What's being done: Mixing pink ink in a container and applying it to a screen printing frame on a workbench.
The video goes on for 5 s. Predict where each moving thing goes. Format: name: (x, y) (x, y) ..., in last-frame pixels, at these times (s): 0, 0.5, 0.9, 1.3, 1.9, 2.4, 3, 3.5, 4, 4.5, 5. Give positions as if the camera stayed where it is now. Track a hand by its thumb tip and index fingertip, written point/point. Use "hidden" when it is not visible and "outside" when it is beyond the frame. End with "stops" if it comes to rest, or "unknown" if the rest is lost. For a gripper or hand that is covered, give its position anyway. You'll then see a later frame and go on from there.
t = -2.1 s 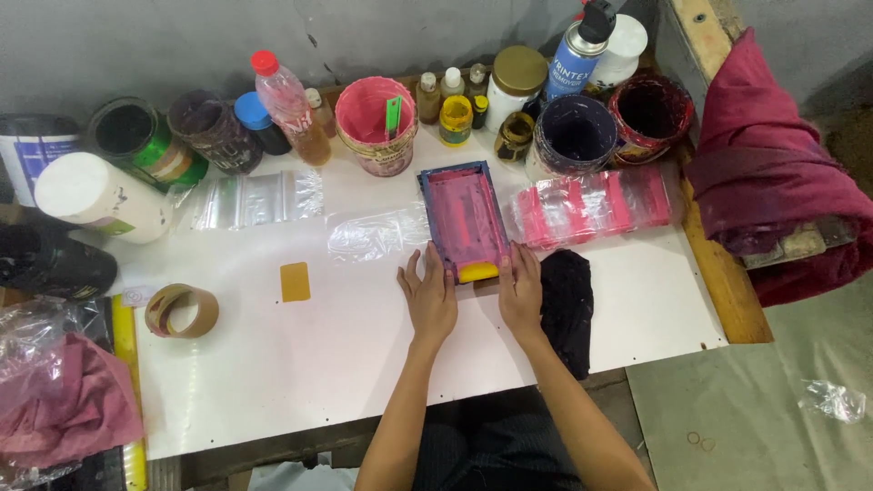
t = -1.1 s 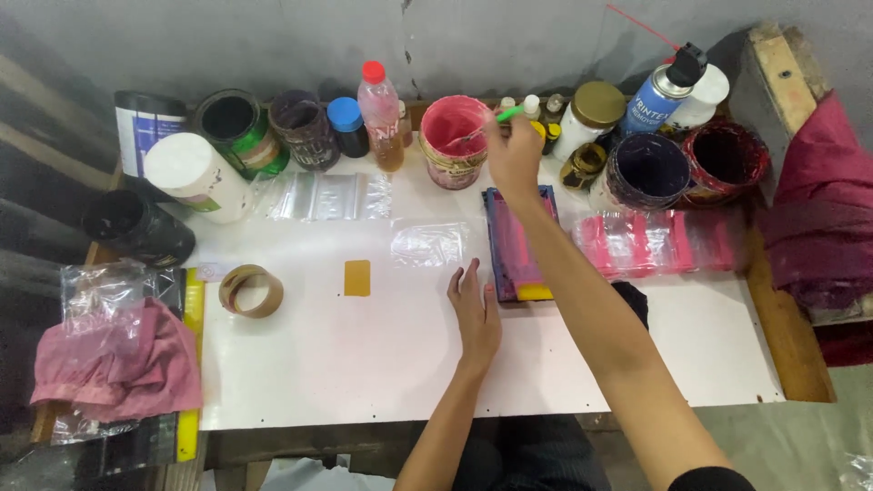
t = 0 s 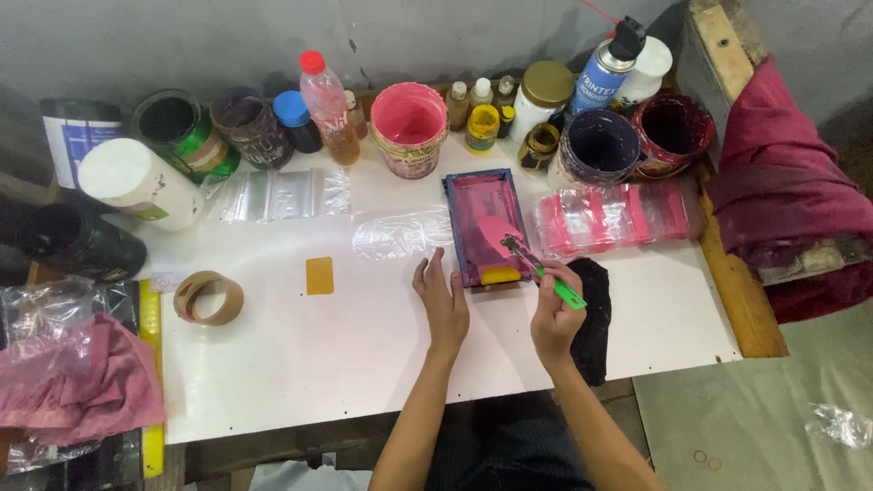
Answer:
green-handled ink spatula: (529, 261) (523, 262) (522, 263) (520, 265) (530, 251) (511, 257) (506, 273) (508, 186) (418, 138) stops
small yellow squeegee: (499, 274) (499, 274) (499, 274) (499, 274) (499, 274) (499, 274) (499, 274) (499, 274) (499, 274) (501, 274) (496, 254)
left hand: (455, 274)/(441, 250) (459, 275)/(443, 249) (499, 290)/(464, 247) (486, 285)/(464, 248) (488, 285)/(465, 248) (486, 288)/(465, 248) (487, 287)/(464, 249) (494, 286)/(463, 249) (500, 293)/(457, 247) (497, 292)/(461, 246) (506, 288)/(455, 237)
right hand: (548, 275)/(544, 272) (534, 276)/(535, 276) (533, 270)/(532, 272) (531, 277)/(531, 280) (534, 262)/(531, 250) (521, 279)/(499, 274) (525, 302)/(501, 297) (515, 204)/(505, 196) (432, 145)/(426, 116) (506, 289)/(497, 265) (494, 259)/(484, 252)

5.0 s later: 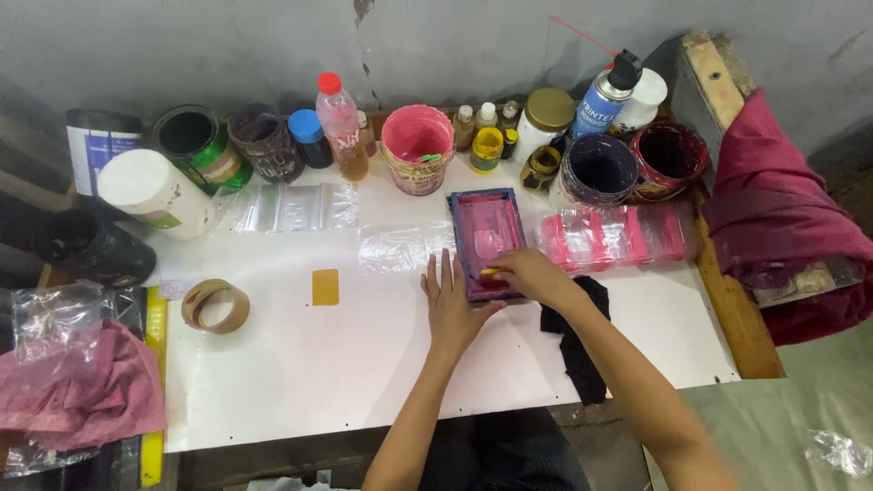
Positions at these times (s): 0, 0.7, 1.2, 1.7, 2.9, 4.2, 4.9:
small yellow squeegee: (496, 271) (489, 214) (491, 242) (497, 267) (486, 209) (482, 199) (492, 237)
right hand: (495, 276)/(485, 269) (484, 220)/(479, 215) (495, 245)/(484, 242) (503, 272)/(493, 271) (479, 215)/(492, 223) (483, 204)/(482, 206) (493, 239)/(486, 237)

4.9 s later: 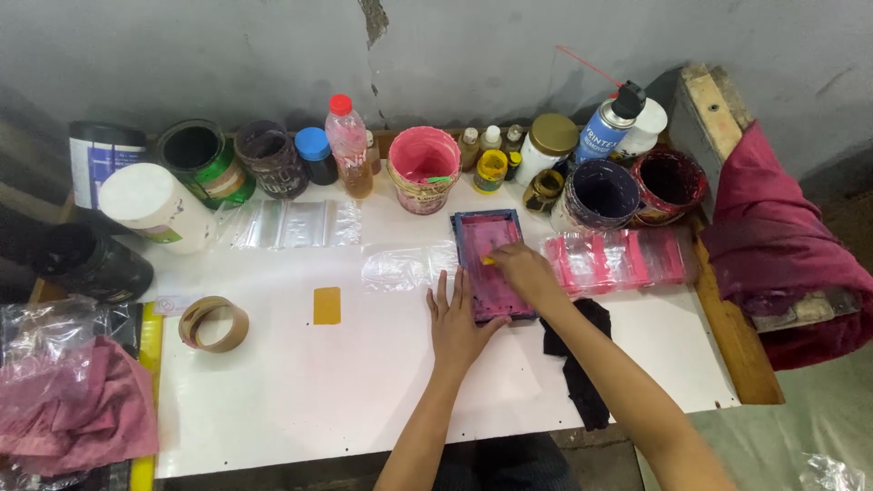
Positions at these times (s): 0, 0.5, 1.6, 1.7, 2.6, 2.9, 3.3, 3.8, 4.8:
small yellow squeegee: (495, 259) (504, 298) (491, 248) (492, 258) (499, 224) (498, 233) (504, 270) (519, 281) (491, 248)
left hand: (510, 319)/(467, 271) (506, 320)/(467, 272) (510, 322)/(467, 272) (510, 321)/(467, 272) (511, 322)/(467, 272) (511, 320)/(467, 271) (510, 319)/(467, 272) (499, 302)/(462, 263) (465, 275)/(461, 246)
right hand: (495, 260)/(488, 258) (508, 300)/(498, 300) (490, 250)/(483, 248) (493, 260)/(486, 258) (494, 224)/(488, 225) (493, 233)/(486, 231) (507, 273)/(499, 269) (516, 291)/(513, 285) (483, 255)/(495, 261)

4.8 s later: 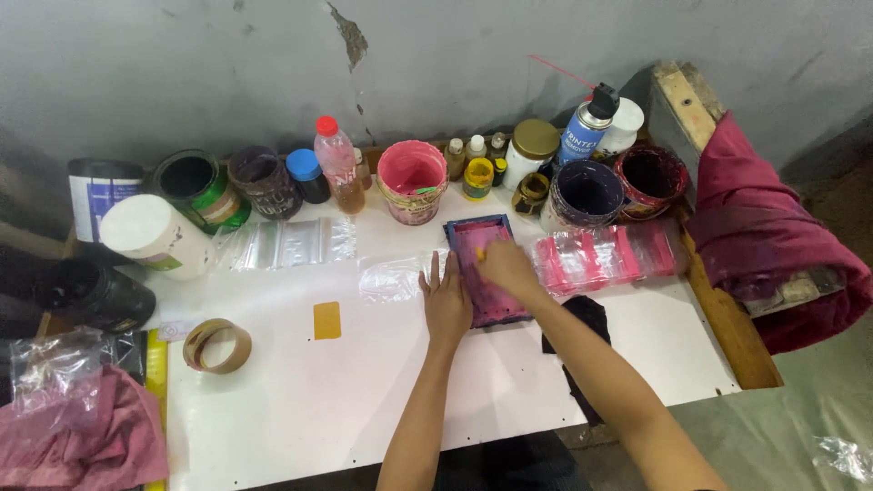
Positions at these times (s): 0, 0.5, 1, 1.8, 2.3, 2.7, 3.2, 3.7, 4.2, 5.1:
small yellow squeegee: (484, 254) (478, 242) (479, 234) (482, 264) (495, 305) (485, 229) (492, 259) (505, 304) (503, 265) (485, 258)
right hand: (477, 262)/(489, 266) (470, 250)/(483, 252) (468, 232)/(482, 240) (485, 264)/(477, 264) (500, 306)/(494, 309) (492, 229)/(485, 234) (498, 260)/(484, 257) (514, 307)/(507, 308) (496, 279)/(509, 279) (480, 267)/(487, 264)

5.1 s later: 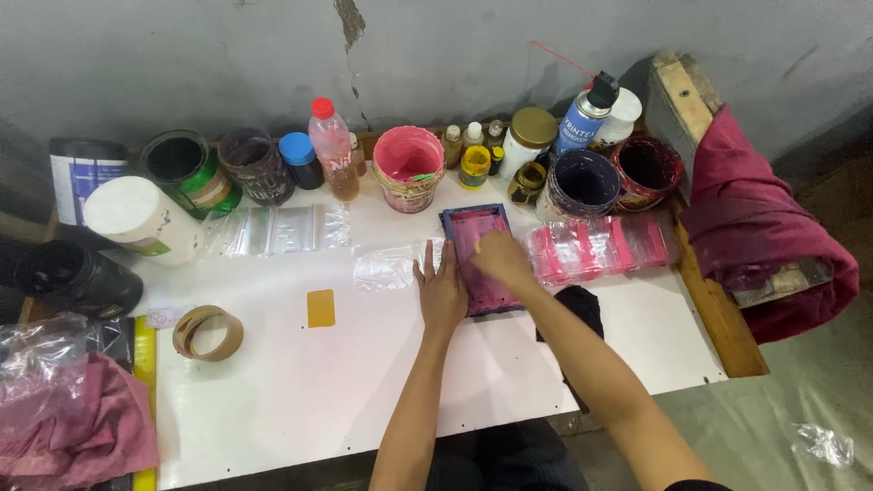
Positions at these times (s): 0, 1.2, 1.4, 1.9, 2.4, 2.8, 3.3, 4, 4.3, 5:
small yellow squeegee: (482, 247) (474, 228) (470, 216) (477, 250) (492, 293) (481, 221) (494, 269) (473, 241) (469, 232) (494, 297)
right hand: (476, 256)/(484, 253) (471, 234)/(479, 235) (473, 216)/(477, 220) (481, 251)/(469, 249) (494, 296)/(486, 296) (484, 223)/(476, 224) (498, 270)/(487, 271) (474, 238)/(466, 238) (466, 228)/(460, 227) (495, 296)/(489, 296)

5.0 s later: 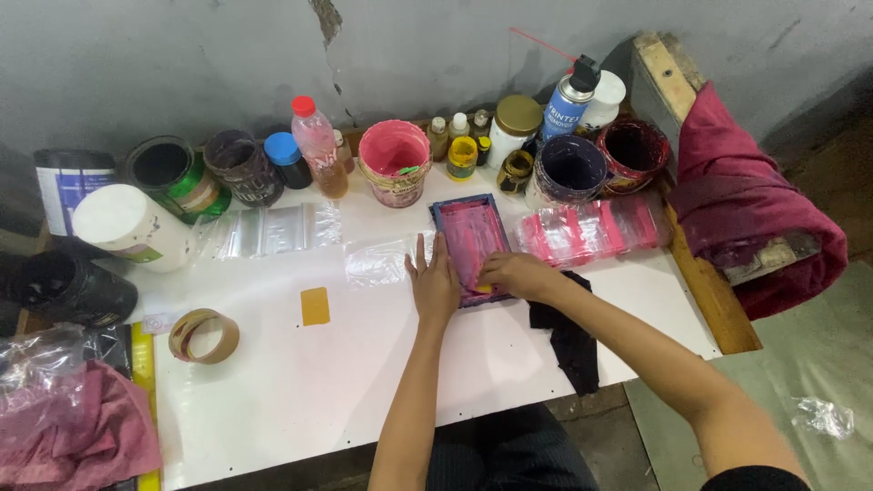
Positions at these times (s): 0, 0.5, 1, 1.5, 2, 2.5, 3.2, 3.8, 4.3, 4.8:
small yellow squeegee: (486, 286) (498, 256) hidden hidden hidden (462, 207) (466, 240) (477, 270) (470, 213) (486, 270)
right hand: (487, 285)/(481, 286) (507, 252)/(490, 261) (472, 242)/(474, 241) (476, 239)/(478, 237) (465, 223)/(468, 222) (458, 214)/(468, 216) (469, 238)/(460, 239) (480, 270)/(466, 274) (471, 215)/(464, 220) (493, 270)/(486, 276)

